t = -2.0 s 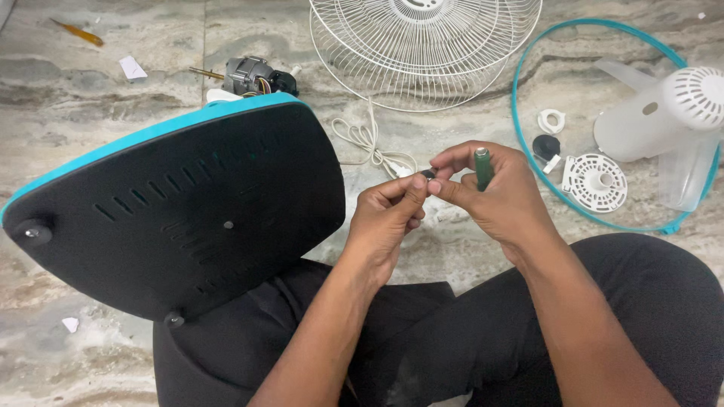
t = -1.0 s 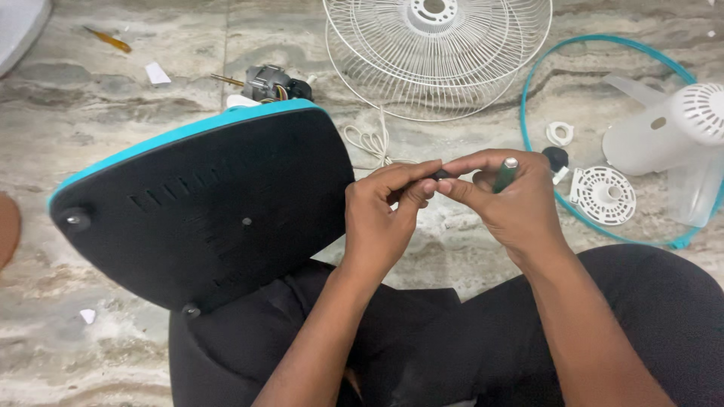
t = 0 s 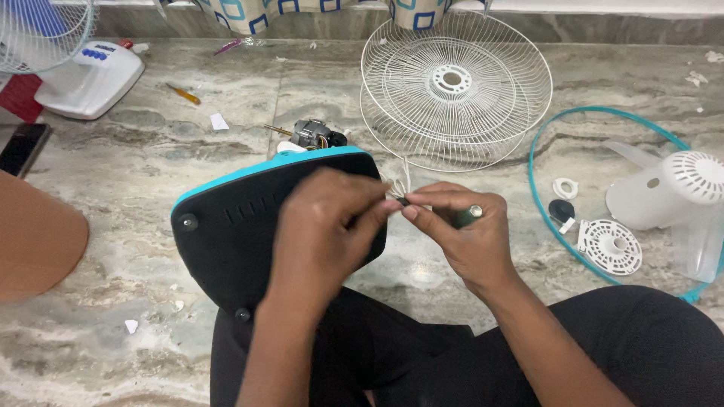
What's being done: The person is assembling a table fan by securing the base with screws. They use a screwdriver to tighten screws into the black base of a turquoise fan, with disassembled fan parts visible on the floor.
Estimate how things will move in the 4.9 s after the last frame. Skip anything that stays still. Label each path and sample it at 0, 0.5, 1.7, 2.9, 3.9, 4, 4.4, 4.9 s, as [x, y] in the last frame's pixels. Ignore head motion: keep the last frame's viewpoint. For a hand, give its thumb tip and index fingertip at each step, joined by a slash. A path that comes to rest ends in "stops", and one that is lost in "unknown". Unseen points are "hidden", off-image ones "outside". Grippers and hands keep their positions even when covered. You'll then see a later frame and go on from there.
black and turquoise fan base with motor: [271, 224] [276, 216] [268, 209] [266, 213] [274, 211] stops
green screwdriver: [464, 216] [415, 179] [424, 170] [429, 163] [406, 190] stops
black rubber foot with screw: [403, 200] [363, 167] [361, 162] [354, 158] stops
left hand: [394, 206]/[385, 188] [351, 168]/[350, 148] [351, 161]/[341, 148] [351, 161]/[339, 145] [352, 158]/[342, 146] [353, 159]/[343, 146] [354, 157]/[343, 142] [354, 166]/[354, 152]
right hand: [409, 212]/[407, 200] [374, 180]/[370, 167] [368, 172]/[369, 159] [422, 163]/[427, 158] [407, 202]/[414, 184] [405, 202]/[412, 184] stops

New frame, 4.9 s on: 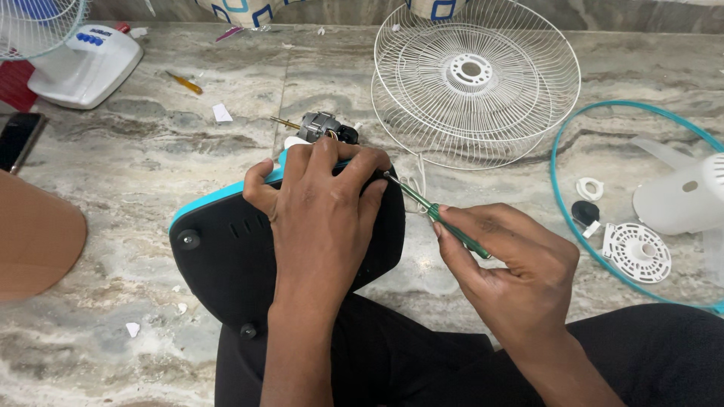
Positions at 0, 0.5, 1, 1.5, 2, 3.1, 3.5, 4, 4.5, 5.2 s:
right hand: [439, 229]/[443, 207] [437, 225]/[444, 202] [440, 224]/[441, 203] [434, 219]/[441, 200] [431, 214]/[443, 196] [423, 217]/[437, 215] [430, 226]/[431, 200] [427, 219]/[442, 212] [419, 221]/[432, 199] [427, 213]/[448, 202]

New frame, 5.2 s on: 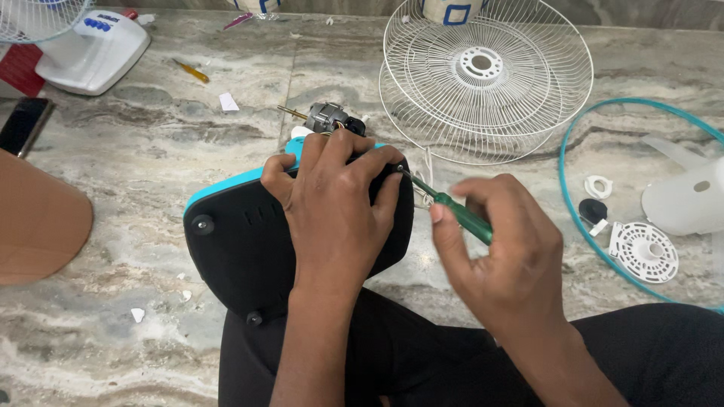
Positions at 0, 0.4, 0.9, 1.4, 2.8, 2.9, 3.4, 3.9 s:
left hand: [395, 176]/[394, 159] [394, 176]/[392, 162] [391, 178]/[391, 162] [390, 186]/[382, 133] [386, 174]/[378, 156] stops
right hand: [437, 208]/[459, 197] [445, 210]/[456, 197] [434, 206]/[453, 198] [439, 216]/[446, 195] [431, 208]/[450, 217] [430, 207]/[448, 207] [436, 216]/[441, 194] [429, 214]/[444, 200]

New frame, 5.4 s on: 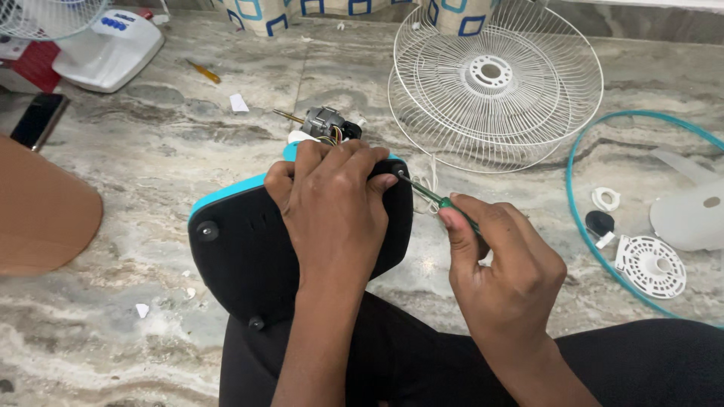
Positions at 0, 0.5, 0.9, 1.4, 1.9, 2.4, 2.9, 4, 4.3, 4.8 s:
right hand: [440, 211]/[459, 201] [439, 213]/[452, 200] [445, 212]/[456, 201] [440, 213]/[456, 200] [436, 226]/[446, 209] [429, 220]/[443, 225] [426, 222]/[439, 205] [418, 212]/[441, 216] [421, 206]/[444, 210] [430, 214]/[439, 203]

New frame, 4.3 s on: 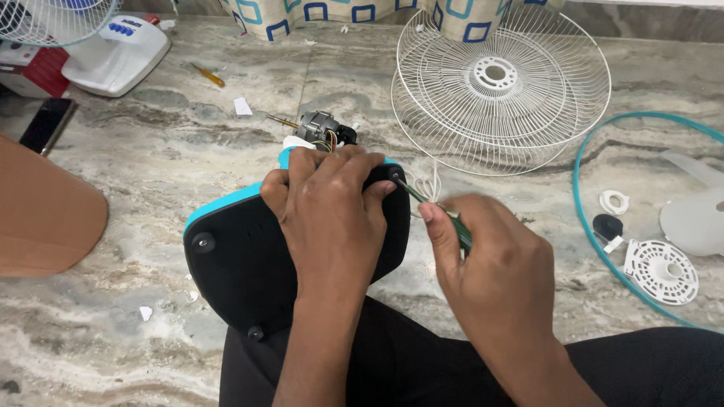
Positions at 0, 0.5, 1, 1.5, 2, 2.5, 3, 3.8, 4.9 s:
left hand: [388, 185]/[378, 165] [387, 188]/[375, 165] [386, 188]/[375, 164] [390, 192]/[379, 168] [383, 180]/[378, 165] [386, 184]/[379, 165] [384, 181]/[376, 162] [378, 182]/[356, 166] [386, 179]/[360, 158]
right hand: [422, 212]/[446, 216] [431, 221]/[440, 209] [435, 222]/[435, 207] [431, 222]/[434, 205] [421, 217]/[438, 205] [423, 205]/[443, 213] [437, 218]/[437, 203] [432, 221]/[431, 194] [425, 224]/[431, 200]

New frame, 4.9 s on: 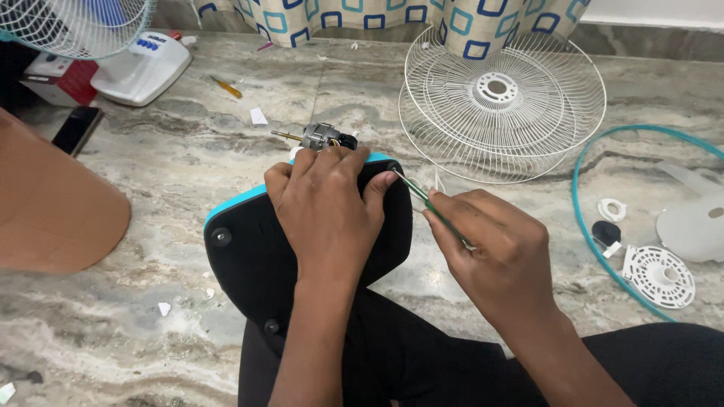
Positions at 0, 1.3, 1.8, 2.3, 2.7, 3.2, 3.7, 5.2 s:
black and turquoise fan base with motor: [308, 235] [303, 239] [302, 241] [303, 241] [303, 239] [302, 242] [306, 233] [474, 306]
green screwdriver: [433, 209] [434, 198] [426, 192] [440, 196] [429, 194] [432, 187] [483, 165] [601, 303]
left hand: [390, 174]/[366, 153] [384, 169]/[358, 157] [385, 170]/[363, 159] [384, 169]/[357, 157] [384, 169]/[359, 158] [383, 170]/[359, 156] [387, 164]/[361, 150] [434, 306]/[419, 249]
right hand: [426, 217]/[432, 194] [436, 208]/[439, 194] [421, 190]/[433, 199] [422, 193]/[433, 192] [428, 201]/[428, 185] [418, 183]/[434, 185] [471, 160]/[478, 149] [541, 318]/[565, 273]

